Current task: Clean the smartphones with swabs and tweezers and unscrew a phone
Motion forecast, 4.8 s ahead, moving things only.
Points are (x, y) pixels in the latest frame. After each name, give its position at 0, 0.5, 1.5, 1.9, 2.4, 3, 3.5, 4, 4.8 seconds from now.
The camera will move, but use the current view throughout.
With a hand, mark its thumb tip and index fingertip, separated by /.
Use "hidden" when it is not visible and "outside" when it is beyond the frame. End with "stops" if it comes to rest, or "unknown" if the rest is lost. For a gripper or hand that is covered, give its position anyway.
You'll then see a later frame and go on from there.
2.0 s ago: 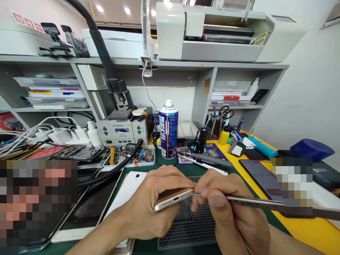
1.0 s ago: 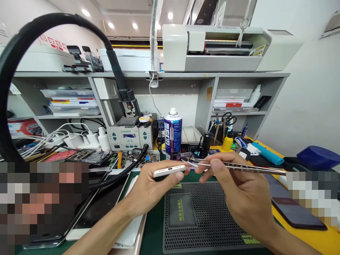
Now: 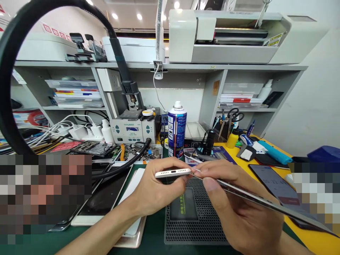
gold and white smartphone: (173, 174) (173, 174) (172, 173) (173, 179) (174, 180) (174, 182) (174, 182) (174, 184) (176, 187)
metal tweezers: (252, 199) (251, 199) (241, 175) (239, 175) (242, 178) (244, 184) (247, 186) (246, 187) (245, 190)
left hand: (186, 179)/(196, 174) (186, 180)/(195, 176) (188, 170)/(191, 172) (190, 171)/(194, 181) (188, 172)/(197, 179) (189, 175)/(203, 175) (190, 176)/(204, 181) (185, 178)/(200, 182) (178, 181)/(199, 180)
right hand: (207, 187)/(202, 180) (205, 184)/(199, 177) (210, 170)/(204, 167) (210, 170)/(202, 169) (209, 172)/(202, 172) (207, 175)/(199, 175) (207, 177)/(198, 177) (207, 179)/(197, 177) (206, 181)/(196, 180)

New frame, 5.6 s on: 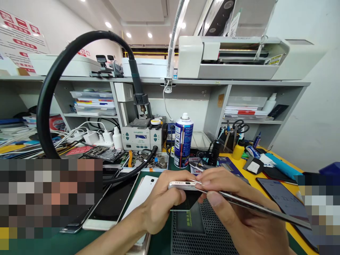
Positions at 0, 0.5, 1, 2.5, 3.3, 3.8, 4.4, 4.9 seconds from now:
gold and white smartphone: (186, 196) (187, 196) (187, 196) (186, 192) (184, 178) (179, 174) (177, 172) (181, 176)
metal tweezers: (250, 205) (256, 209) (252, 208) (253, 214) (210, 177) (194, 167) (195, 170) (196, 174)
left hand: (186, 198)/(201, 199) (186, 199)/(207, 199) (186, 198)/(204, 199) (199, 205)/(190, 206) (185, 179)/(195, 162) (176, 175)/(187, 157) (175, 173)/(185, 154) (181, 175)/(192, 160)
right hand: (211, 192)/(203, 191) (212, 193)/(204, 193) (212, 193)/(205, 193) (206, 195)/(199, 194) (209, 182)/(208, 193) (193, 177)/(194, 185) (186, 177)/(188, 182) (194, 182)/(195, 190)

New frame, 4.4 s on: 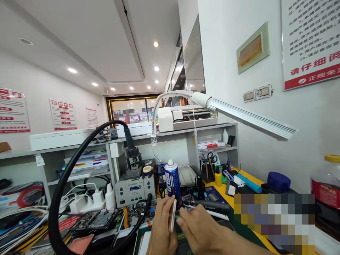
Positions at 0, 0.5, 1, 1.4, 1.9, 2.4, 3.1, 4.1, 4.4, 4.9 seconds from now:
gold and white smartphone: (173, 215) (177, 218) (176, 219) (179, 219) (179, 222) (178, 222) (179, 222) (179, 223) (178, 222) (178, 225)
metal tweezers: (185, 208) (187, 212) (186, 214) (185, 221) (185, 228) (184, 226) (184, 227) (184, 224) (182, 238) (189, 206)
left hand: (172, 217)/(176, 197) (177, 217)/(181, 201) (177, 216)/(181, 202) (178, 218)/(182, 204) (179, 219)/(184, 206) (178, 219)/(183, 206) (180, 220)/(184, 206) stops
right hand: (180, 218)/(183, 222) (186, 220)/(190, 228) (187, 219)/(191, 231) (187, 222)/(189, 231) (187, 225)/(191, 234) (186, 226)/(191, 236) (186, 227)/(192, 236) (187, 229)/(192, 239) (185, 241)/(192, 248) (189, 211)/(193, 223)

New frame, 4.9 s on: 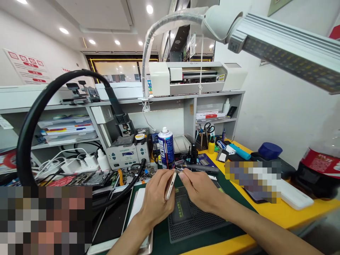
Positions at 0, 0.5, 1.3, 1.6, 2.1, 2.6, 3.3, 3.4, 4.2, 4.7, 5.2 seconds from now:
gold and white smartphone: (169, 187) (169, 183) (167, 192) (165, 192) (169, 197) (169, 199) (169, 196) (167, 196) (167, 198) (168, 197) (166, 195)
metal tweezers: (182, 171) (187, 171) (177, 186) (172, 208) (181, 171) (181, 171) (187, 163) (187, 160) (183, 172) stops
left hand: (172, 184)/(177, 173) (173, 177)/(176, 168) (166, 164)/(171, 180) (165, 165)/(170, 179) (171, 168)/(175, 183) (173, 169)/(174, 185) (174, 170)/(179, 184) (174, 171)/(181, 185) (174, 172)/(179, 186) (172, 170)/(175, 184) (170, 169)/(170, 184)
right hand: (181, 176)/(184, 185) (180, 184)/(181, 179) (178, 188)/(186, 198) (176, 207)/(182, 214) (183, 172)/(188, 181) (182, 175)/(187, 183) (187, 165)/(191, 172) (190, 162)/(191, 167) (187, 175)/(174, 167) (187, 175)/(174, 168) (186, 178)/(172, 171)

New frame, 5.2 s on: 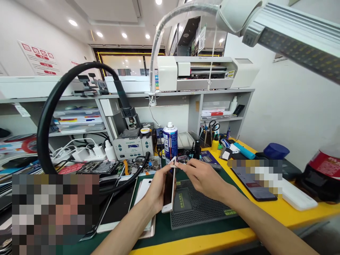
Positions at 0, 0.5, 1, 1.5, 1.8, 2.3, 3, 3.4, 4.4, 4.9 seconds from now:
gold and white smartphone: (169, 186) (172, 187) (172, 187) (172, 185) (170, 183) (167, 180) (165, 180) (166, 181) (172, 189) (169, 186)
metal tweezers: (186, 166) (189, 165) (191, 164) (190, 166) (188, 170) (182, 181) (184, 191) (179, 185) (187, 162) (179, 177)
left hand: (174, 162)/(174, 177) (176, 162)/(180, 166) (176, 162)/(179, 165) (175, 161)/(178, 164) (173, 159)/(175, 162) (169, 158)/(173, 161) (167, 157)/(169, 168) (168, 158)/(170, 168) (178, 163)/(179, 179) (175, 161)/(175, 175)
right hand: (189, 171)/(176, 164) (189, 165)/(179, 156) (187, 165)/(179, 155) (188, 165)/(179, 157) (187, 170)/(176, 162) (185, 182)/(172, 176) (188, 193)/(170, 192) (187, 186)/(171, 181) (194, 165)/(182, 156) (189, 180)/(174, 173)

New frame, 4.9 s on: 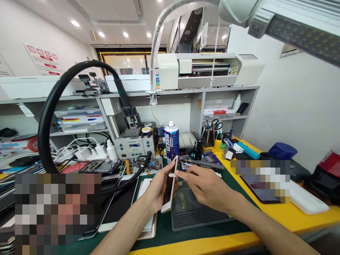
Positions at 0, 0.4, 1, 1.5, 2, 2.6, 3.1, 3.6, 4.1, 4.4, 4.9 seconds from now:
gold and white smartphone: (169, 186) (168, 183) (169, 186) (172, 190) (170, 195) (173, 194) (178, 171) (170, 179) (179, 178) stops
metal tweezers: (181, 177) (177, 198) (179, 178) (190, 161) (196, 168) (199, 169) (204, 177) (200, 184) (198, 164) (196, 169) (194, 168)
left hand: (176, 161)/(176, 176) (173, 159)/(172, 173) (175, 160)/(175, 176) (180, 163)/(180, 178) (182, 171)/(187, 185) (185, 178)/(204, 196) (191, 199)/(181, 158) (177, 177)/(176, 156) (174, 186)/(183, 159) (172, 184)/(182, 158) (171, 182)/(180, 157)
right hand: (191, 181)/(175, 173) (189, 199)/(170, 196) (191, 183)/(175, 174) (196, 165)/(185, 155) (188, 183)/(181, 164) (192, 175)/(190, 173) (194, 160)/(200, 167) (184, 168)/(190, 174) (195, 165)/(186, 159) (192, 168)/(183, 164) (191, 168)/(183, 165)

